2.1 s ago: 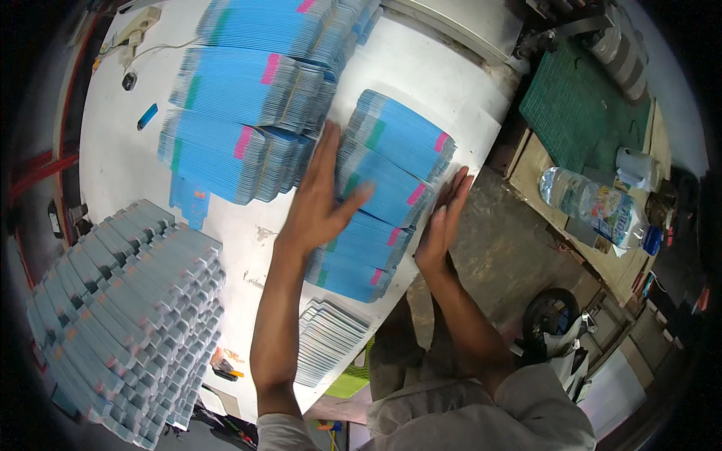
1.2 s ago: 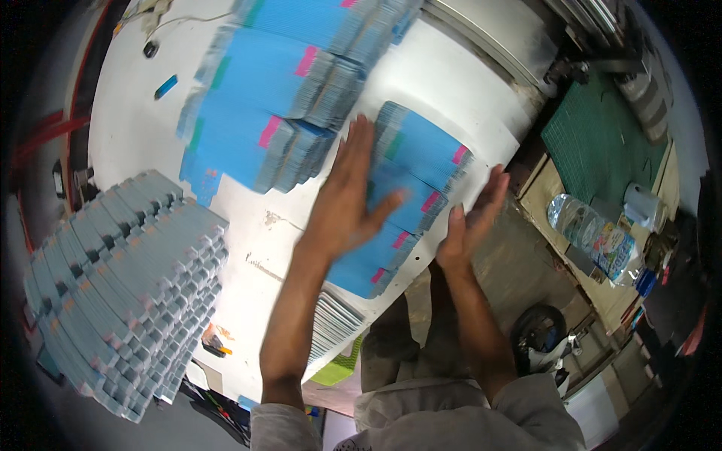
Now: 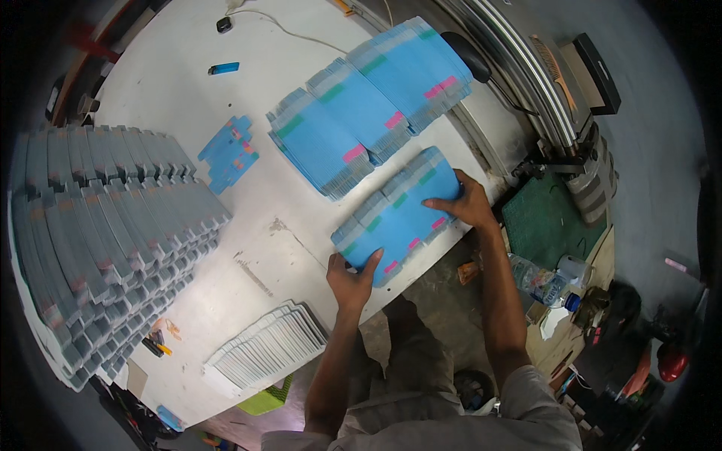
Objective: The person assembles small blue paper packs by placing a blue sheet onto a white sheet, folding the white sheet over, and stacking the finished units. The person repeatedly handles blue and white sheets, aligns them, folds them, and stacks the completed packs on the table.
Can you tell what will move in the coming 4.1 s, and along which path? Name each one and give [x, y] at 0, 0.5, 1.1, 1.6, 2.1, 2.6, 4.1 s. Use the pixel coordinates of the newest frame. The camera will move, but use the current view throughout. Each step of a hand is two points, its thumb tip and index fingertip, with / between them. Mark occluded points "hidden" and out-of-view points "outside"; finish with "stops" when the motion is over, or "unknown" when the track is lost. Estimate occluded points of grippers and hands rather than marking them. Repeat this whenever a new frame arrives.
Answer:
block of stacked blue carton blanks: [397, 214] [407, 185] [416, 177] [419, 175] [418, 175] [419, 174] [417, 192]
left hand: [379, 252]/[357, 253] [384, 221]/[356, 224] [381, 213]/[352, 216] [373, 219]/[355, 211] [373, 221]/[354, 213] [368, 225]/[348, 215] [352, 375]/[346, 369]
right hand: [428, 206]/[442, 175] [430, 174]/[452, 149] [433, 164]/[455, 138] [461, 177]/[470, 176] [465, 185]/[471, 177] [422, 225]/[449, 214] [407, 286]/[426, 261]

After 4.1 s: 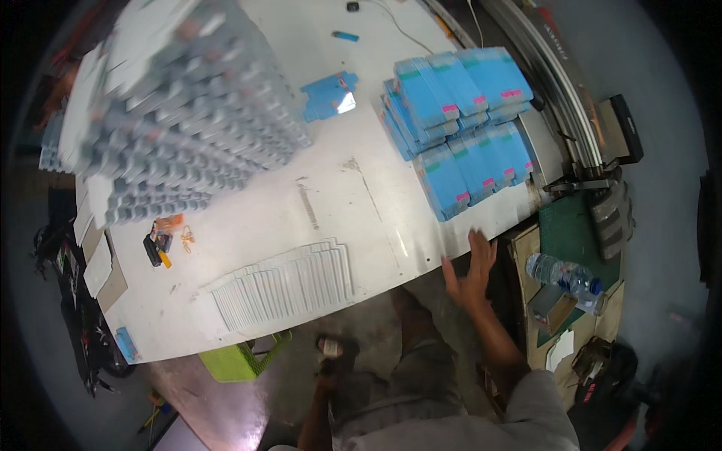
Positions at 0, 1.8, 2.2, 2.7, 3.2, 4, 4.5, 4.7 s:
single blue and white carton blank: hidden hidden hidden hidden hidden hidden [215, 314] [200, 321]
left hand: [339, 374]/[335, 367] [168, 333]/[163, 335] [163, 331]/[160, 334] [179, 332]/[175, 329] [196, 334]/[193, 322] [199, 337]/[197, 322] [203, 344]/[201, 327] [203, 339]/[203, 324]
right hand: [445, 259]/[471, 233] [195, 335]/[198, 330] [192, 338]/[194, 335] [214, 325]/[208, 319] [198, 331]/[198, 325] [211, 326]/[207, 316] [211, 325]/[210, 319] [209, 329]/[203, 320]

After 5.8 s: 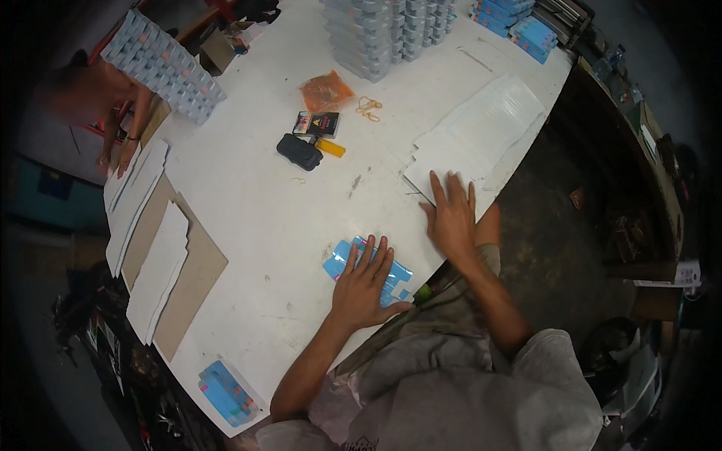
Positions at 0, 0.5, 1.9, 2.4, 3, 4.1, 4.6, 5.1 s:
left hand: [392, 285]/[391, 248] [387, 282]/[387, 248] [392, 283]/[392, 247] [392, 278]/[391, 244] [398, 276]/[394, 244] [398, 277]/[394, 240] [403, 277]/[401, 245] [406, 279]/[403, 248]
right hand: [427, 210]/[430, 188] [407, 250]/[404, 236] [419, 215]/[422, 197] [404, 252]/[398, 236] [407, 236]/[404, 214] [405, 244]/[406, 235] [421, 217]/[418, 201] [434, 204]/[429, 183]

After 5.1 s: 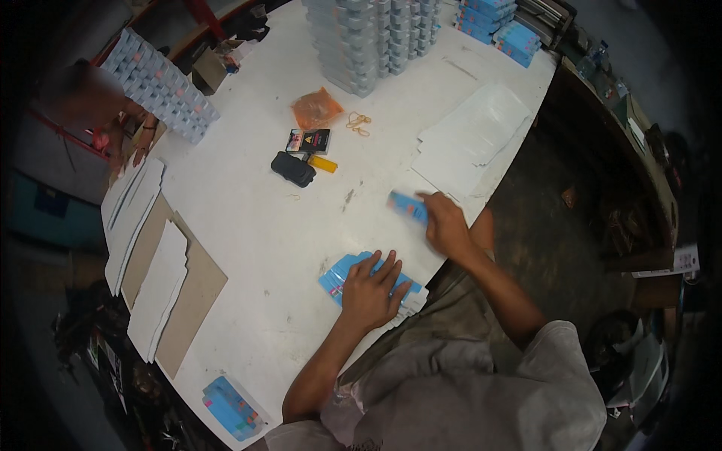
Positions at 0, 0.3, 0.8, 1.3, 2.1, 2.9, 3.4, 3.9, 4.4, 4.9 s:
single blue and white carton blank: [413, 207] [386, 256] hidden hidden hidden hidden hidden hidden hidden hidden
left hand: [402, 290]/[397, 260] [397, 285]/[392, 250] [403, 285]/[398, 260] [397, 284]/[395, 252] [411, 288]/[399, 253] [397, 273]/[392, 246] [395, 275]/[394, 242] [395, 274]/[398, 241] [394, 280]/[397, 242] [390, 282]/[390, 240]
right hand: [424, 215]/[418, 195] [402, 255]/[398, 246] [423, 218]/[410, 203] [413, 234]/[409, 211] [441, 203]/[434, 186] [409, 242]/[406, 222] [414, 238]/[414, 230] [410, 240]/[408, 233] [410, 252]/[406, 235] [406, 246]/[401, 236]

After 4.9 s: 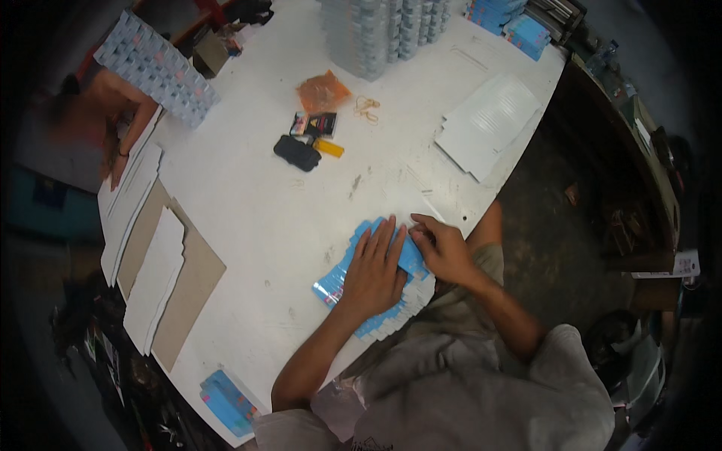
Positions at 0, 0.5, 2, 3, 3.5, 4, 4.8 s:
left hand: [398, 272]/[400, 228] [394, 274]/[396, 224] [409, 273]/[406, 237] [414, 271]/[412, 235] [415, 273]/[407, 231] [415, 274]/[414, 239] [410, 276]/[413, 239]
right hand: [416, 235]/[411, 224] [409, 242]/[403, 224] [421, 241]/[421, 228] [432, 223]/[433, 205] [416, 248]/[410, 239] [422, 254]/[420, 240] [450, 195]/[449, 178]

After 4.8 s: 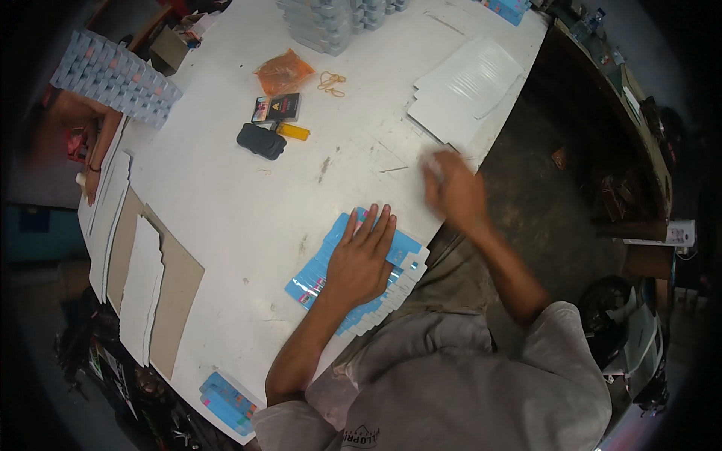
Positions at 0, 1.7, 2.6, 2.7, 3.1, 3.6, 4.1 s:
fanned pile of blue carton blanks: [355, 271] [352, 273] [350, 272] [349, 271] [345, 278] [344, 280] [342, 265]
single blue and white carton blank: hidden hidden [391, 206] [389, 204] [401, 189] hidden hidden
left hand: [392, 259]/[392, 220] [396, 248]/[394, 208] [399, 251]/[393, 208] [399, 251]/[391, 208] [399, 252]/[394, 205] [411, 256]/[395, 210] [403, 254]/[395, 215]
right hand: [430, 170]/[427, 152] [420, 179]/[424, 154] [398, 234]/[394, 212] [397, 231]/[394, 208] [412, 208]/[408, 187] [363, 274]/[355, 258] [319, 322]/[298, 298]

